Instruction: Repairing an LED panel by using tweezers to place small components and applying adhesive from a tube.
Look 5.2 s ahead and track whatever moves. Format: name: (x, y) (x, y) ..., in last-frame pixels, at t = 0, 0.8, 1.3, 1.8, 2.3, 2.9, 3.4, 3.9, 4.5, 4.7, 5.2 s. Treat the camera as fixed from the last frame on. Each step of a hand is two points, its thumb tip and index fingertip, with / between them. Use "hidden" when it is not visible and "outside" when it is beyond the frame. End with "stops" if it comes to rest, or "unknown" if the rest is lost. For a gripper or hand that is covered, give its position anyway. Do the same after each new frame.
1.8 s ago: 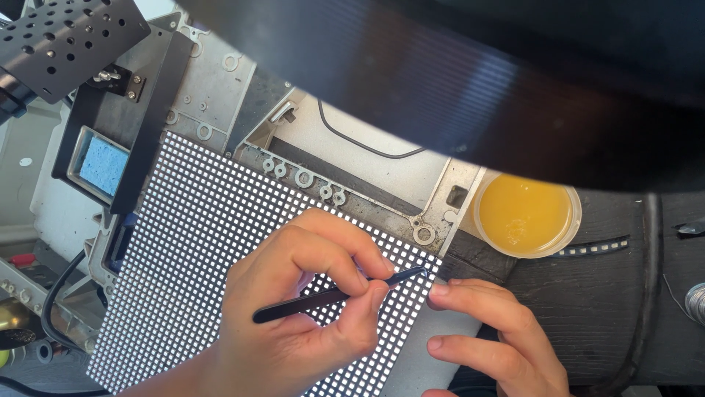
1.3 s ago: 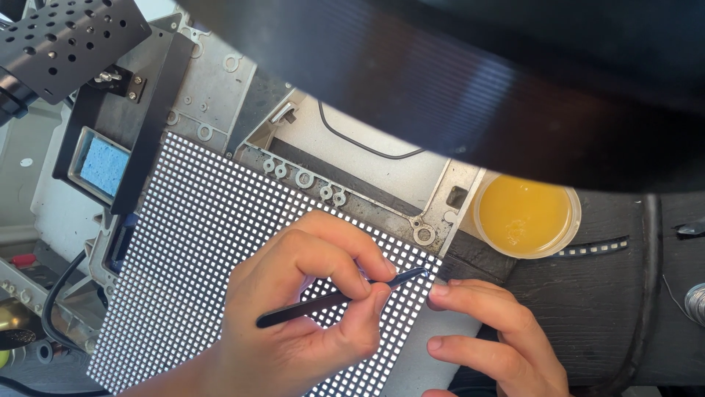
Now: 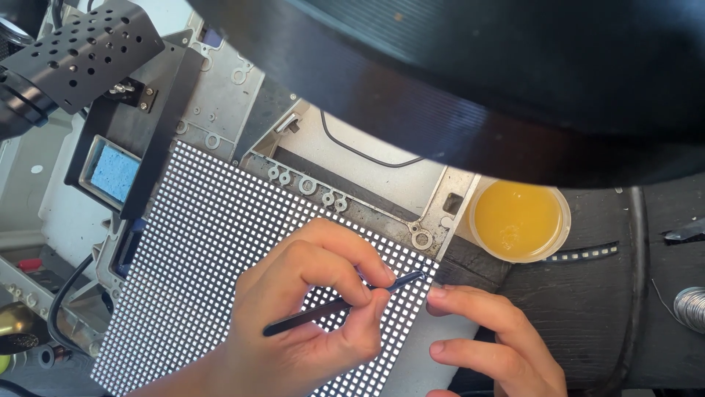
black tweezers: (342, 303) (339, 304) (340, 302) (342, 302) (342, 302) (340, 303) (342, 303) (346, 327) (384, 340) stops
left hand: (387, 293)/(365, 299) (387, 293)/(365, 298) (387, 293)/(364, 296) (388, 294)/(364, 295) (387, 293)/(365, 298) (386, 295)/(364, 299) (387, 297)/(363, 299) (391, 313)/(371, 320) (404, 350)/(390, 344) (413, 350)/(400, 347) (414, 342)/(402, 351)

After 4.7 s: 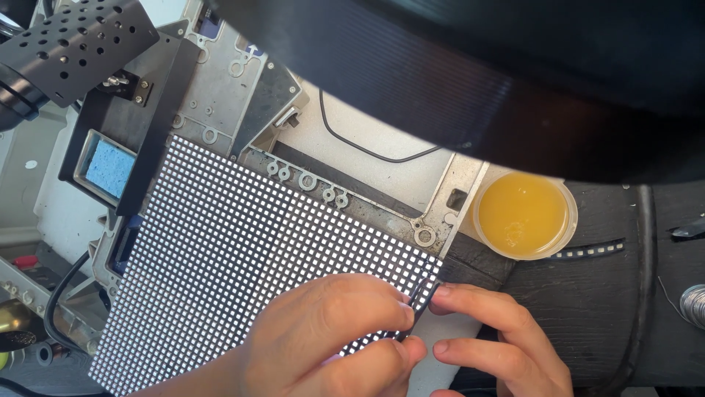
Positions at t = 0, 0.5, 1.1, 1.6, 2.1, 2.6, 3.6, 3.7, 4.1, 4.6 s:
black tweezers: (388, 340) (389, 342) (388, 340) (388, 339) (387, 337) (387, 338) (363, 335) (348, 333) (330, 334) (325, 318)
left hand: (415, 350)/(403, 347) (417, 342)/(404, 352) (413, 341)/(399, 351) (413, 344)/(398, 351) (409, 345)/(392, 347) (408, 353)/(393, 349) (385, 348)/(369, 337) (373, 338)/(353, 331) (371, 320)/(349, 321) (369, 312)/(348, 305)
right hand: (442, 391)/(434, 351) (441, 391)/(433, 353) (443, 391)/(434, 354) (442, 391)/(432, 354) (442, 393)/(432, 355) (441, 391)/(432, 354) (437, 396)/(432, 358) (436, 396)/(433, 357) outside/(437, 363) (435, 386)/(460, 382)

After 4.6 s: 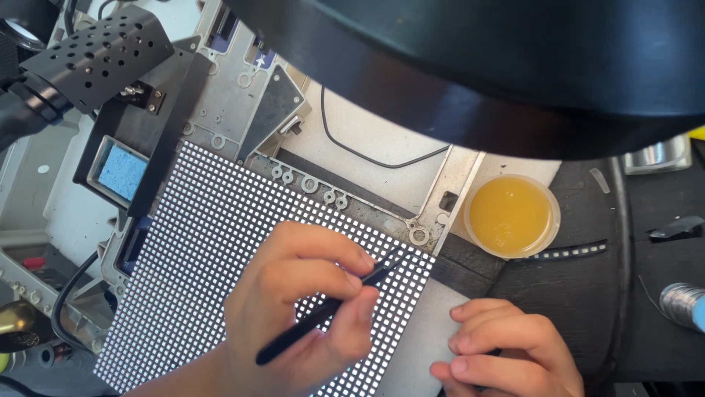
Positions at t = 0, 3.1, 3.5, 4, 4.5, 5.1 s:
black tweezers: (327, 308) (253, 345) (253, 345) (253, 345) (253, 345) hidden
right hand: (431, 368)/(454, 363) outside/(406, 385) outside outside outside outside

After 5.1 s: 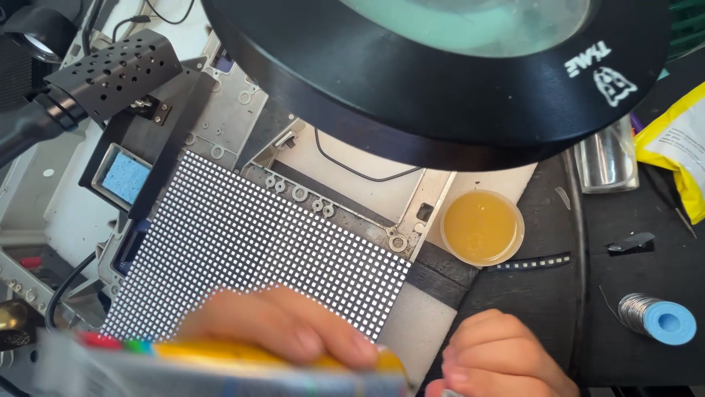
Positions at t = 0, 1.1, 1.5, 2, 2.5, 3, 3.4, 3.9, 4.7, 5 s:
silver and yellow adhesive tube: (237, 373) (267, 236) (271, 234) (270, 232) (270, 229) (267, 227) (268, 229) (266, 229) stops
small white tube cap with pin: (449, 394) (433, 354) stops
left hand: (255, 382)/(316, 339) (325, 247)/(323, 213) (327, 247)/(327, 214) (329, 243)/(325, 212) (327, 242)/(325, 215) (324, 241)/(325, 213) (325, 240)/(326, 213) (322, 241)/(322, 213) stops
right hand: (423, 391)/(447, 374) (412, 345)/(434, 360) stops

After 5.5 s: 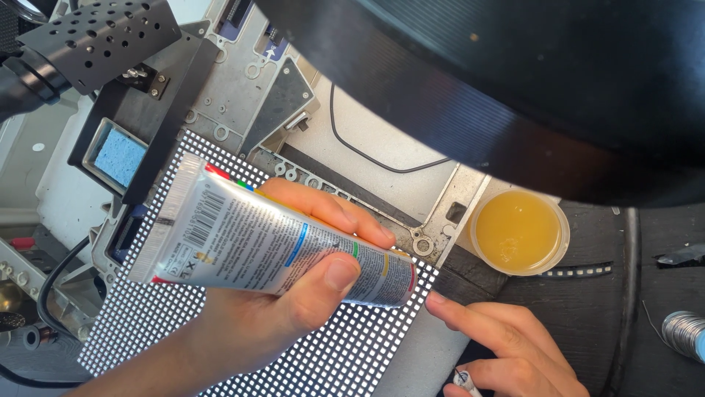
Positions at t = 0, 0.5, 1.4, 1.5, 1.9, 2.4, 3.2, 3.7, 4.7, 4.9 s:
silver and yellow adhesive tube: (279, 246) (273, 244) (249, 237) (256, 238) (278, 249) (282, 251) (287, 254) (282, 253) (264, 243) (249, 238)
left hand: (352, 262)/(347, 227) (347, 258)/(343, 223) (316, 248)/(316, 213) (327, 254)/(325, 215) (349, 268)/(349, 225) (357, 267)/(356, 229) (362, 270)/(366, 232) (358, 270)/(357, 232) (340, 258)/(336, 223) (324, 253)/(318, 219)
right hand: (442, 376)/(472, 389) (443, 378)/(472, 389) (441, 384)/(470, 384) (439, 385)/(469, 386) (439, 383)/(470, 387) (438, 383)/(467, 389) (438, 383)/(471, 389) (438, 385)/(473, 391) (441, 387)/(466, 386) (451, 394)/(469, 384)

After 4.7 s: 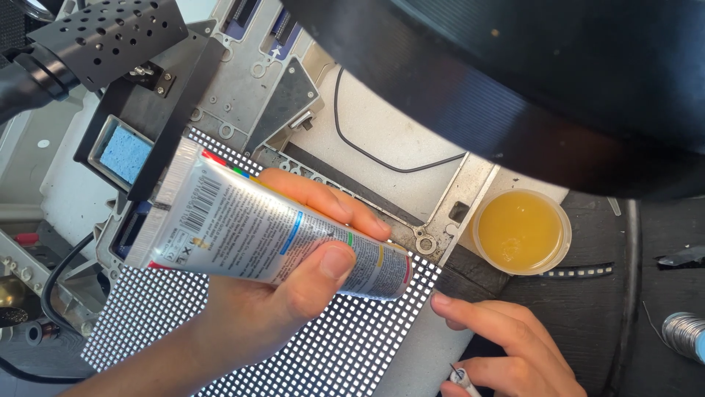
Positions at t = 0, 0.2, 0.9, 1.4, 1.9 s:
silver and yellow adhesive tube: (272, 233) (257, 227) outside outside outside
small white tube cap with pin: (464, 380) (472, 385) outside outside outside
left hand: (346, 248)/(342, 214) (330, 242)/(324, 210) outside outside outside
right hand: (442, 381)/(467, 380) (452, 388)/(470, 378) outside outside outside

